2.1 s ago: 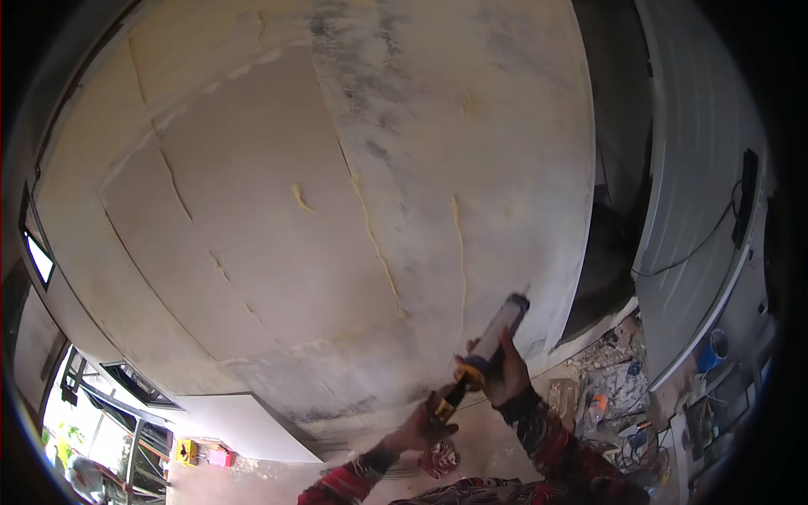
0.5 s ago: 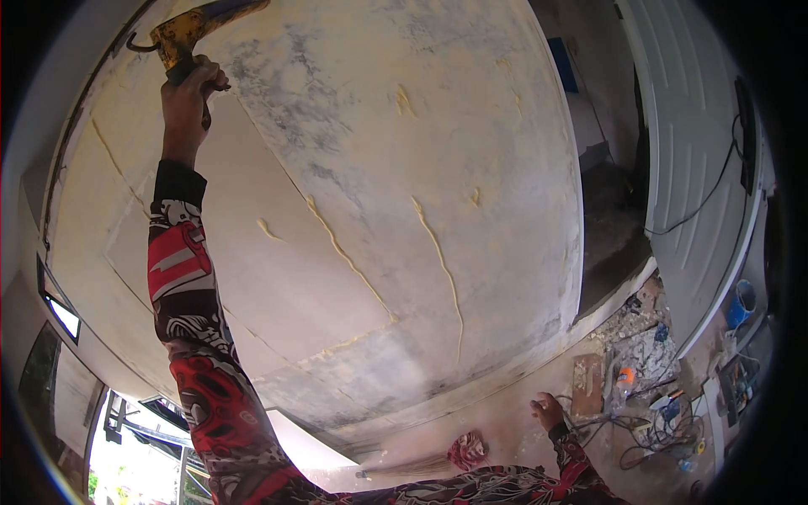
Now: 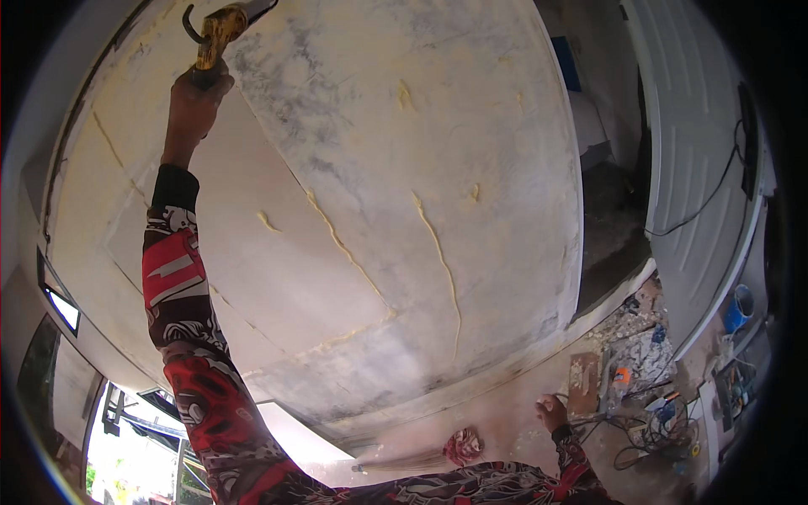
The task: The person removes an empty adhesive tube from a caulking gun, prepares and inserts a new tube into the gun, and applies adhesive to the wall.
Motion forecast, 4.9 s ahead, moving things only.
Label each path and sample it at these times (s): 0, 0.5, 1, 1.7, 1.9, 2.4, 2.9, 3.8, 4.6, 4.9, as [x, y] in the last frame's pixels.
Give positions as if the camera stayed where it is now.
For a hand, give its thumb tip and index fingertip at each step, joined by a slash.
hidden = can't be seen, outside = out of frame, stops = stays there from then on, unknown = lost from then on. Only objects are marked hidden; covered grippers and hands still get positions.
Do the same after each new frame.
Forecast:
yellow caulking gun: [221, 28] [215, 49] [301, 340] outside outside outside [182, 497] [185, 461] [259, 485] [260, 488]
blue adhesive tube: [258, 8] [256, 29] [337, 293] outside outside outside [174, 497] [164, 436] [246, 455] [258, 464]
adhesive-filled cream nozzle: hidden hidden [411, 229] [255, 451] [235, 479] outside [189, 473] [173, 413] [250, 450] [262, 465]
left hand: [226, 79]/[226, 73] [220, 106]/[222, 94] [288, 389]/[303, 355] outside outside outside outside/[198, 503] [187, 473]/[186, 467] [263, 491]/[258, 487] [259, 497]/[258, 490]
right hand: [537, 403]/[543, 396] [532, 409]/[540, 402] [522, 418]/[525, 411] [425, 456]/[425, 450] [360, 487]/[357, 479] outside [185, 495]/[189, 500] [175, 442]/[180, 443] [262, 466]/[263, 457] [277, 474]/[275, 466]

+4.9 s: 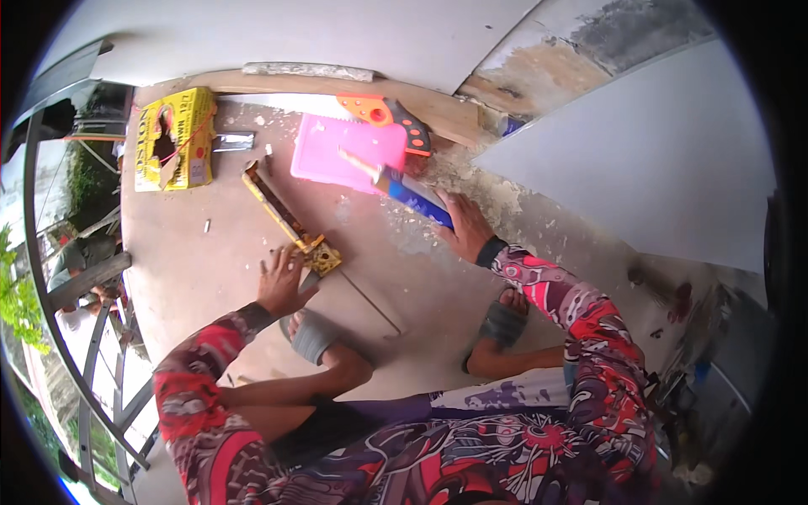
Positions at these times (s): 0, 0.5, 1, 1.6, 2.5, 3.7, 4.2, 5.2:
yellow caulking gun: [307, 246] [323, 253] [323, 253] [323, 253] [323, 253] [227, 254] [503, 310] [544, 319]
blue adhesive tube: [418, 198] [463, 233] [485, 244] stops
blue adhesive tube: hidden hidden [532, 140] [532, 140] [560, 195] [519, 174] [539, 190] [521, 229]
adhesive-filled cream nozzle: [357, 164] [388, 224] [389, 228] stops
white wall panel: [644, 158] [644, 158] [695, 180] [712, 237] [694, 269] stops
left hand: [311, 290]/[298, 257] [482, 174]/[475, 109] [577, 166]/[562, 157] [630, 224]/[632, 208] [527, 222]/[529, 194] [202, 314]/[200, 270] [428, 340]/[455, 303] [488, 344]/[498, 327]
right hand: [439, 226]/[438, 190] [491, 241]/[479, 213] [630, 224]/[641, 212] [675, 250]/[680, 251] [546, 214]/[540, 202] [517, 191]/[518, 147] [523, 200]/[514, 181] [512, 255]/[492, 261]

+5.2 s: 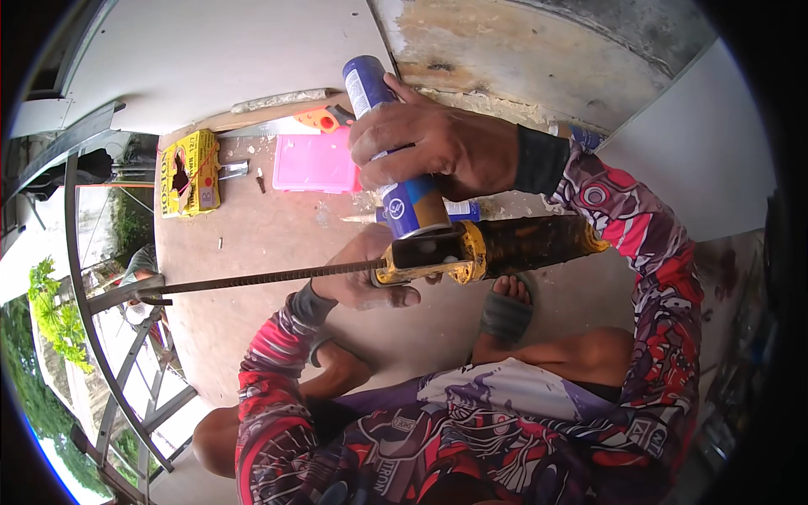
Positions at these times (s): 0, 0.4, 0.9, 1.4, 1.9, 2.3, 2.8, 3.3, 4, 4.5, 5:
yellow caulking gun: [465, 250] [470, 249] [449, 229] [350, 195] [339, 247] [312, 250] stops
blue adhesive tube: [393, 149] [397, 149] [431, 116] [448, 114] [524, 133] [518, 149] [521, 165] [531, 167] [525, 162] [511, 155] [514, 166]
left hand: [420, 295]/[429, 275] [428, 298]/[432, 275] [408, 277]/[418, 245] [331, 250]/[334, 227] [308, 270]/[324, 252] [295, 256]/[312, 248] [313, 218]/[317, 200] [489, 139]/[496, 132] [470, 155]/[464, 137] [483, 160]/[480, 142] [471, 162]/[466, 150]
right hand: [417, 188]/[368, 185] [414, 188]/[373, 188] [442, 140]/[404, 133] [449, 131]/[420, 96] [504, 139]/[501, 98] [509, 154]/[505, 117] [514, 173]/[505, 132] [516, 169]/[523, 140] [512, 184]/[504, 154] [507, 177]/[498, 144] [508, 190]/[502, 160]

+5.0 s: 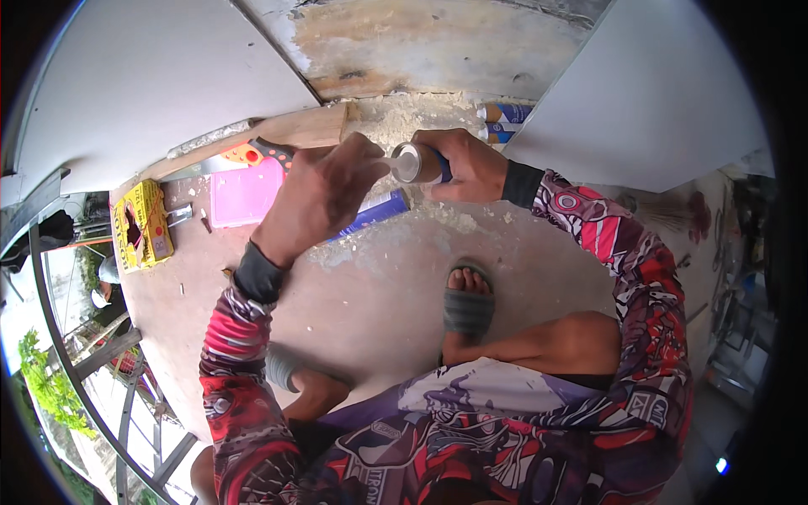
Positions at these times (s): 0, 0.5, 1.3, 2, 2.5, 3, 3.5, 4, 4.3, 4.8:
blue adhesive tube: [369, 215] [369, 215] [369, 215] [369, 215] [369, 215] [369, 215] [365, 257] [334, 240] [341, 234] [350, 211]
blue adhesive tube: [429, 164] [433, 190] [432, 187] [431, 186] [434, 170] [438, 172] [461, 229] [449, 225] [446, 224] [438, 216]
adhesive-filled cream nozzle: [301, 244] [301, 244] [301, 244] [301, 244] [301, 244] [309, 236] [318, 228] [298, 175] [300, 168] [291, 163]
clear plastic nozzle: [384, 163] [382, 182] [353, 196] [320, 153] [321, 122] [305, 111] stops
left hand: [379, 172]/[370, 161] [354, 195]/[354, 174] [313, 218]/[312, 202] [308, 171]/[308, 155] [307, 130]/[305, 121] [342, 245]/[340, 215] [385, 245]/[393, 214] [305, 197]/[319, 165] [312, 184]/[323, 162] [305, 182]/[316, 160]
right hand: [432, 188]/[421, 159] [426, 218]/[411, 191] [420, 204]/[411, 183] [412, 213]/[402, 180] [419, 201]/[418, 168] [410, 201]/[409, 163] [471, 265]/[447, 235] [468, 261]/[431, 241] [467, 263]/[432, 245] [454, 253]/[420, 228]

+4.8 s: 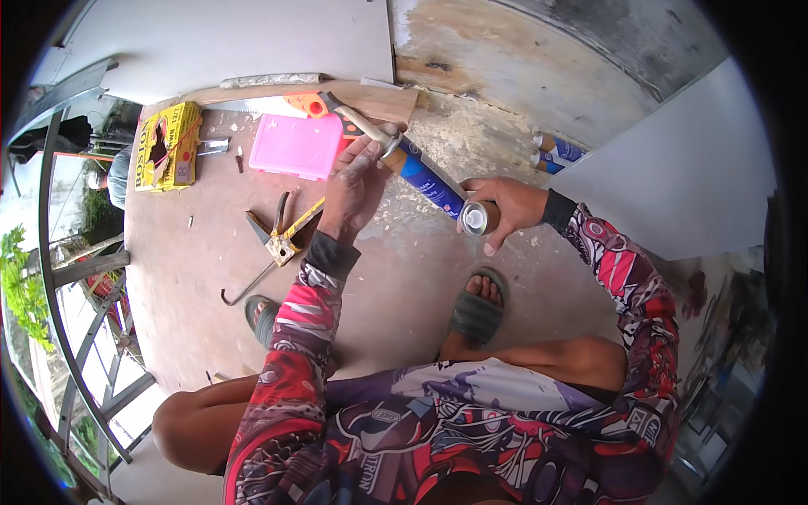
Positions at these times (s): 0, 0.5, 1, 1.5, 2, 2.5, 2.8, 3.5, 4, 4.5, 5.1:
blue adhesive tube: [427, 181] [424, 172] [421, 140] [450, 98] stops
blue adhesive tube: [485, 217] [480, 209] [497, 179] [502, 139] [469, 144] [468, 140] [473, 138] [424, 126] [416, 133] [415, 138] [461, 159]
adhesive-filled cream nozzle: [362, 124] [354, 116] [339, 115] [330, 127] [369, 111] [403, 104] [422, 97] [384, 94] [383, 105] [385, 106] [390, 94]
left hand: [377, 144]/[391, 128] [369, 129]/[389, 110] [340, 107]/[347, 114] [352, 125]/[354, 130] [385, 121]/[389, 119] [421, 123]/[423, 123] [431, 115]/[432, 106] [392, 110]/[391, 88] [383, 115]/[381, 90] [388, 120]/[395, 101] [397, 111]/[409, 89]
right hand: [491, 254]/[464, 223] [487, 246]/[464, 211] [480, 214]/[465, 180] [493, 159]/[486, 128] [452, 164]/[458, 129] [441, 165]/[456, 123] [442, 164]/[460, 124] [420, 154]/[439, 123] [413, 161]/[432, 129] [412, 168]/[433, 134] [405, 158]/[409, 110]

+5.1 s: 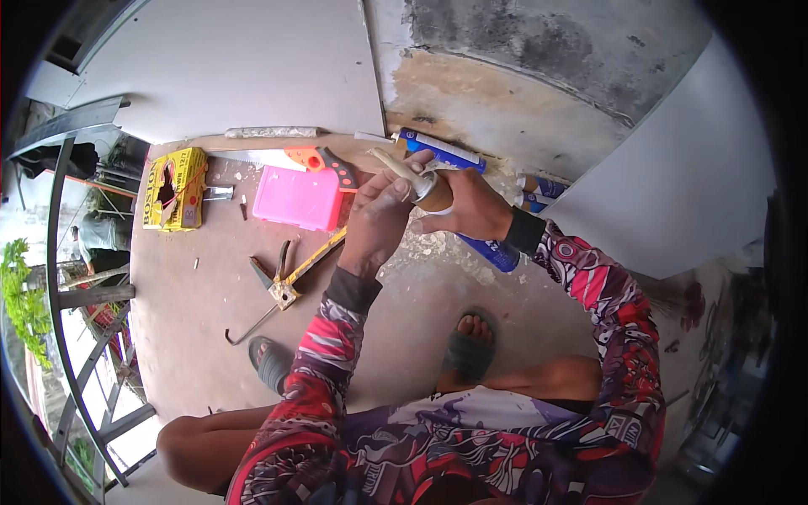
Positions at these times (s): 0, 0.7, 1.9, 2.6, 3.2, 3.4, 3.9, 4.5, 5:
yellow caulking gun: [293, 278] [293, 278] [276, 299] hidden hidden hidden hidden hidden hidden
blue adhesive tube: [465, 225] [476, 252] [687, 444] hidden hidden hidden hidden hidden hidden
left hand: [403, 180]/[413, 157] [424, 209]/[427, 179] [223, 314]/[239, 291] unknown
right hand: [412, 227]/[414, 177] [449, 235]/[445, 230] unknown

